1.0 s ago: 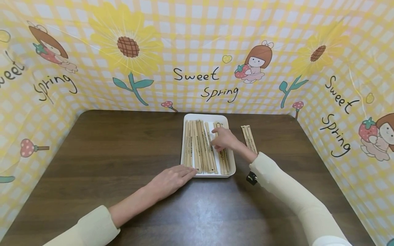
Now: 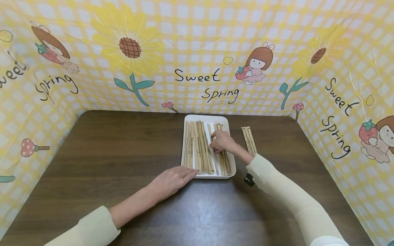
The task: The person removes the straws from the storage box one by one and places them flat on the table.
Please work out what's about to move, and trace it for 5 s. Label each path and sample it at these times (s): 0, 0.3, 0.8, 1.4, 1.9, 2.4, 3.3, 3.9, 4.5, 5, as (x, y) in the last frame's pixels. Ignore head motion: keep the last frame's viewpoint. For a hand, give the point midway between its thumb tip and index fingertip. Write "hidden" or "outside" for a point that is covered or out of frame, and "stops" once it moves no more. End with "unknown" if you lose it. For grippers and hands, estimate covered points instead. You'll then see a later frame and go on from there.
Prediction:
paper-wrapped straw: (214, 149) (215, 149) (220, 145) (235, 140) (243, 144) (250, 146) (258, 150) (260, 152) stops
right hand: (205, 140) (206, 139) (211, 134) (226, 131) (235, 135) (241, 137) (248, 141) stops

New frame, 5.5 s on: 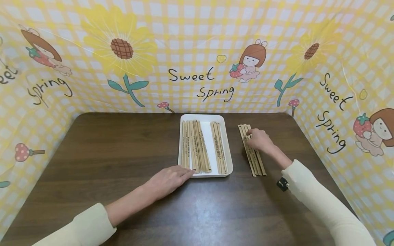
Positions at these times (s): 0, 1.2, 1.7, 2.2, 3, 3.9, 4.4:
right hand: (240, 137) (212, 134) (209, 136) (208, 138) (209, 142) stops

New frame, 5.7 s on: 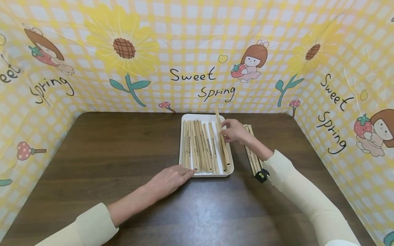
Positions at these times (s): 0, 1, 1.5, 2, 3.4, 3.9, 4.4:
paper-wrapped straw: (223, 137) (249, 139) (256, 141) (261, 144) (263, 150) stops
right hand: (214, 129) (237, 129) (246, 131) (251, 135) (250, 141) (250, 140) (237, 136)

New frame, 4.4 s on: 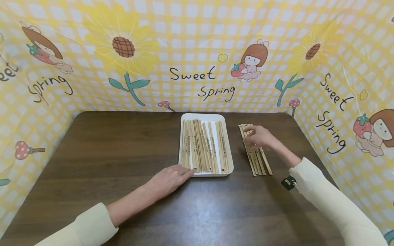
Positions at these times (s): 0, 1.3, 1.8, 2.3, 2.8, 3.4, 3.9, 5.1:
paper-wrapped straw: (214, 147) (214, 147) (214, 147) (213, 147) (213, 147) (218, 141) (238, 134) (263, 147)
right hand: (236, 135) (207, 137) (206, 138) (206, 139) (205, 138) (210, 131) (229, 125) (254, 138)

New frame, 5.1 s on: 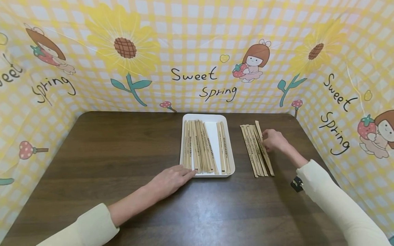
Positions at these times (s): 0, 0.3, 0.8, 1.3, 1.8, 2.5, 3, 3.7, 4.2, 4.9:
right hand: (256, 139) (257, 140) (257, 142) (257, 141) (245, 135) (220, 136) (209, 142) (205, 144) (203, 143) (210, 142)

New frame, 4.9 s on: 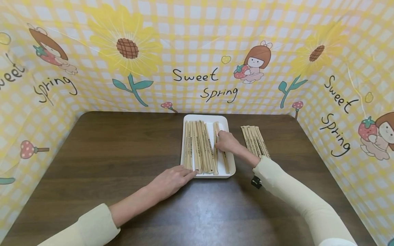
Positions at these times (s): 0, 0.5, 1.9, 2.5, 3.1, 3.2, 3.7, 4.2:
paper-wrapped straw: (216, 148) (217, 148) (231, 141) (243, 142) (260, 145) (261, 146) (267, 149) (270, 151)
right hand: (211, 143) (211, 144) (221, 132) (234, 134) (250, 136) (253, 137) (259, 139) (260, 142)

